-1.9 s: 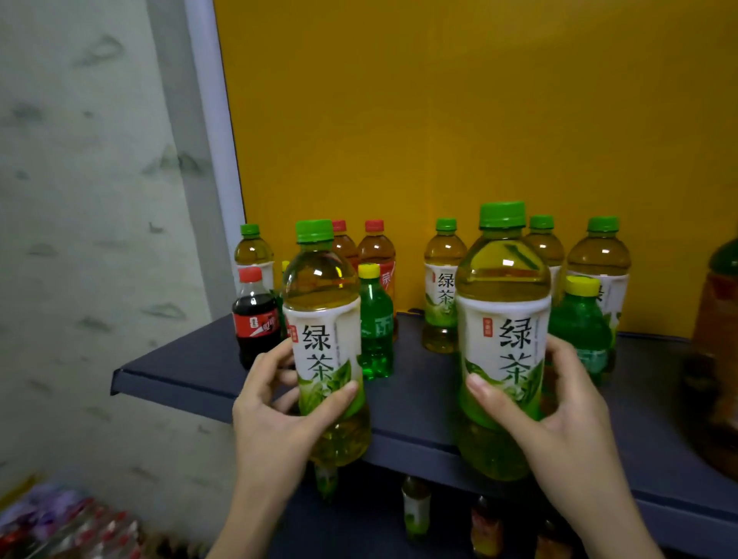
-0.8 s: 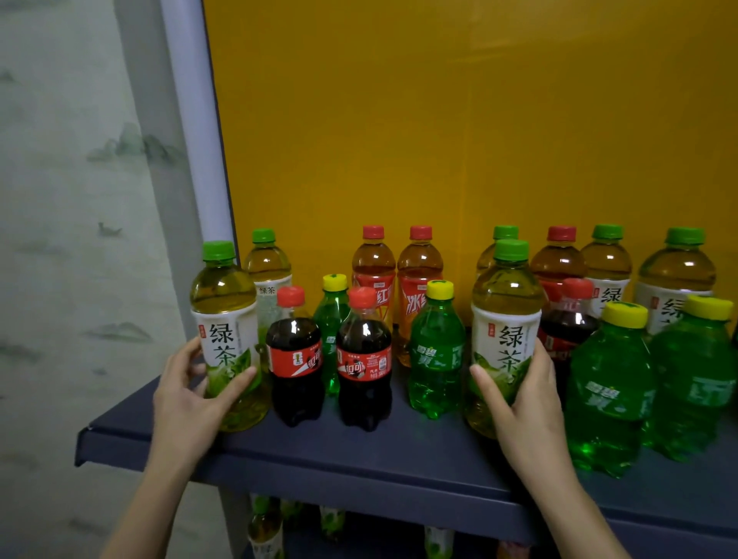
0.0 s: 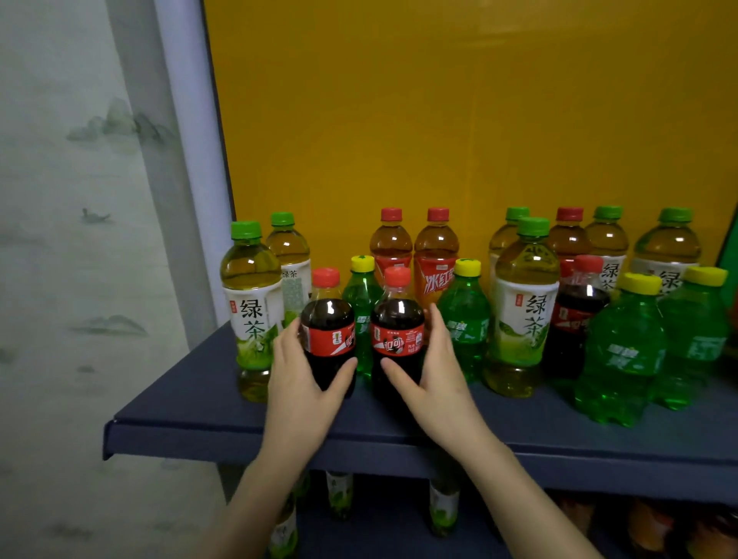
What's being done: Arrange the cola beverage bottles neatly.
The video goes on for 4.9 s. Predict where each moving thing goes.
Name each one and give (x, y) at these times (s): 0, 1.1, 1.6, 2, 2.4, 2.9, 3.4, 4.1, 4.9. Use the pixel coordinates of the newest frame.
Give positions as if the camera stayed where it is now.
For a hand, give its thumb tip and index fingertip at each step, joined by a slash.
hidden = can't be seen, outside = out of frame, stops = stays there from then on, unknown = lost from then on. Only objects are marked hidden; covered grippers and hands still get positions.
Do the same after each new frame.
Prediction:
small cola bottle: (329, 334) (679, 398) outside outside outside outside outside outside outside
small cola bottle: (398, 334) outside outside outside outside outside outside outside outside
left hand: (355, 358)/(310, 308) outside/(683, 402) outside outside outside outside outside outside outside
right hand: (379, 355)/(427, 294) outside outside outside outside outside outside outside outside

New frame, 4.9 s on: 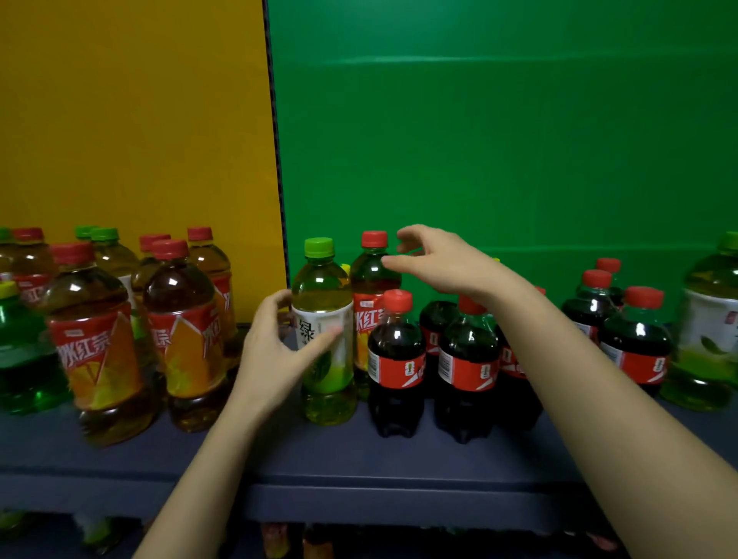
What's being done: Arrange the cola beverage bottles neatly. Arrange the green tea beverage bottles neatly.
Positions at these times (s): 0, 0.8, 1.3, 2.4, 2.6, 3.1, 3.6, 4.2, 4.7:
green tea bottle: (324, 331) (313, 328) (198, 301) outside outside outside outside outside outside
iced black tea bottle with red cap: (372, 300) (376, 298) (331, 231) outside outside outside hidden hidden hidden
left hand: (346, 328)/(303, 287) (346, 338)/(320, 304) (252, 310)/(209, 270) outside outside outside outside outside outside
right hand: (380, 257)/(393, 230) (355, 287)/(370, 261) (299, 221)/(318, 161) outside outside outside outside outside outside

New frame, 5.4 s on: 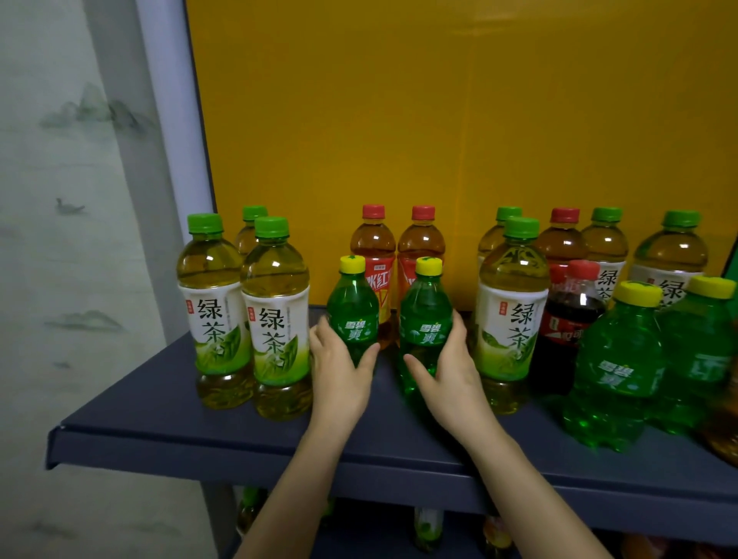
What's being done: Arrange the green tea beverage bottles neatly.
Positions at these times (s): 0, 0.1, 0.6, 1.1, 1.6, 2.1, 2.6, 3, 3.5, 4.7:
small green Sprite bottle: (353, 319) (358, 321) (368, 346) (524, 359) outside outside outside outside outside outside
small green Sprite bottle: (426, 326) (423, 328) (434, 349) (663, 383) outside outside outside outside outside outside
left hand: (375, 342)/(324, 308) (380, 346)/(336, 315) (398, 379)/(363, 333) (580, 428)/(521, 341) outside outside outside outside outside outside
right hand: (401, 354)/(445, 301) (400, 356)/(439, 305) (407, 377)/(452, 325) (622, 425)/(702, 354) outside outside outside outside outside outside

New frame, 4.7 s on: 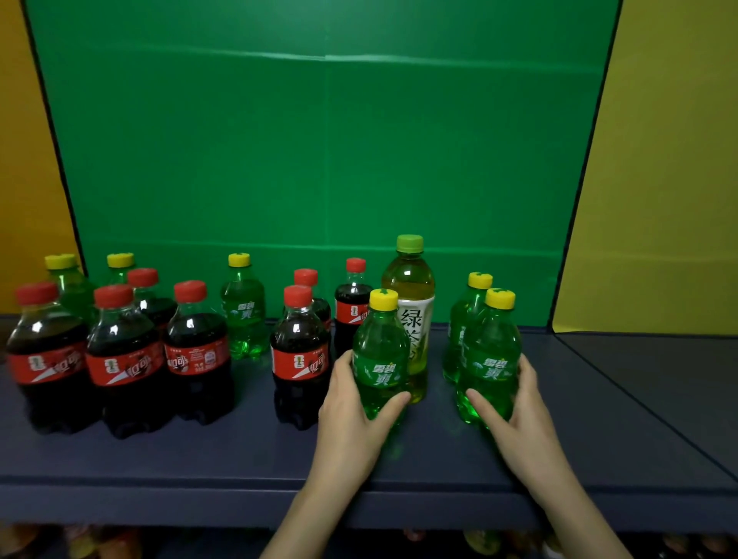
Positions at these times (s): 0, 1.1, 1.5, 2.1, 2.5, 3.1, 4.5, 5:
small green Sprite bottle: (490, 358) (481, 370) (481, 370) (481, 370) hidden hidden hidden hidden
green tea bottle: (408, 316) (405, 315) (408, 309) (497, 184) (434, 356) (173, 402) outside hidden
small cola bottle: (300, 356) (300, 356) (300, 356) (295, 354) (292, 357) outside outside hidden
left hand: (409, 394)/(368, 344) (224, 446)/(224, 434) (231, 443)/(233, 429) (319, 377)/(276, 327) (326, 383)/(287, 346) (54, 446)/outside outside unknown
right hand: (464, 392)/(503, 344) (387, 311)/(404, 264) (380, 299)/(409, 260) (465, 170)/(518, 92) (434, 383)/(458, 270) (143, 441)/(237, 305) outside unknown

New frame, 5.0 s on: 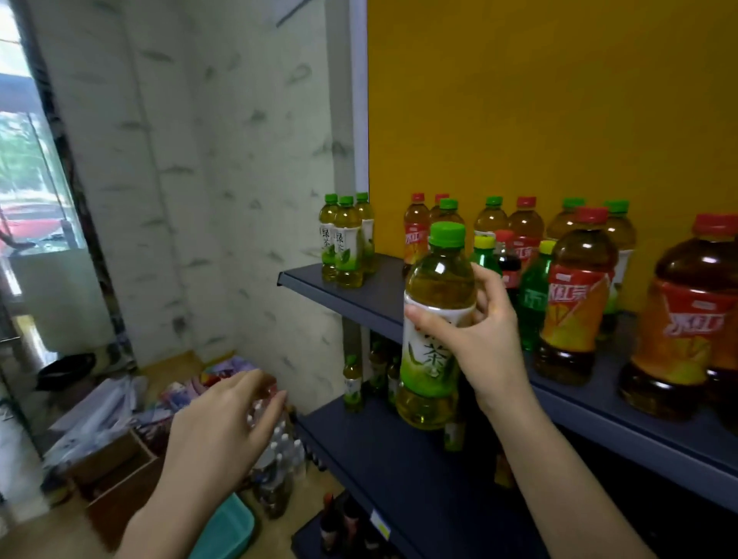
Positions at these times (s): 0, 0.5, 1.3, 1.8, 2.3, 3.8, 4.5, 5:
green tea bottle: (436, 326) (373, 256) (372, 244) stops
iced black tea bottle with red cap: (416, 231) (416, 231) (416, 231) (416, 231) (424, 225) (385, 185) (490, 292) (561, 281)
iced black tea bottle with red cap: hidden (431, 225) (431, 225) (431, 225) (435, 240) (419, 194) (619, 343) outside
left hand: (285, 392)/(273, 394) (303, 293)/(302, 297) (336, 191)/(342, 194) (407, 207)/(413, 196) (418, 221)/(429, 216) (387, 155)/(422, 136) (517, 271)/(555, 236) (612, 254)/(615, 220)
right hand: (409, 316)/(450, 257) (347, 239)/(382, 213) (359, 208)/(384, 204) (422, 222)/(453, 201) (421, 235)/(453, 222) (396, 177)/(462, 154) (574, 315)/(685, 288) (682, 305)/outside

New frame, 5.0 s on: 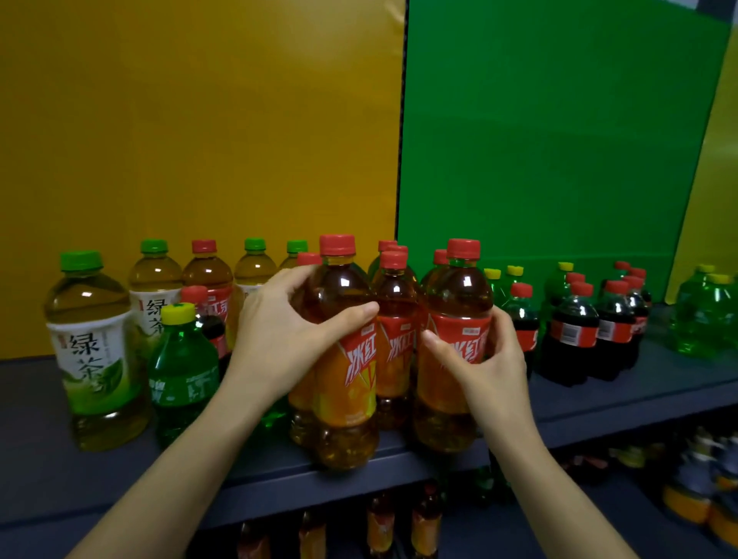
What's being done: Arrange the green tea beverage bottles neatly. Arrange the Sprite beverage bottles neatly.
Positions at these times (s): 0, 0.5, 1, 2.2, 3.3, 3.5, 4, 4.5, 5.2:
iced black tea bottle with red cap: (343, 352) (376, 352) (369, 353) (352, 345) (352, 345) (352, 345) (352, 345) hidden hidden
iced black tea bottle with red cap: (454, 346) (446, 343) (441, 344) (422, 338) (422, 338) (422, 338) (422, 338) (422, 338) hidden
small green Sprite bottle: (183, 375) (183, 375) (183, 375) (177, 379) (142, 405) (200, 406) (498, 423) outside outside
small green Sprite bottle: hidden (275, 355) (275, 355) (243, 355) (248, 400) (293, 409) (624, 449) outside outside
left hand: (381, 309)/(347, 268) (401, 320)/(342, 266) (394, 405)/(336, 356) (212, 404)/(175, 370) (174, 442)/(155, 387) (223, 453)/(214, 387) (544, 485)/(492, 401) outside/(734, 428) outside
right hand: (425, 338)/(463, 293) (413, 344)/(446, 302) (432, 399)/(447, 350) (236, 389)/(264, 333) (199, 438)/(266, 377) (252, 455)/(319, 381) (605, 498)/(625, 421) outside outside

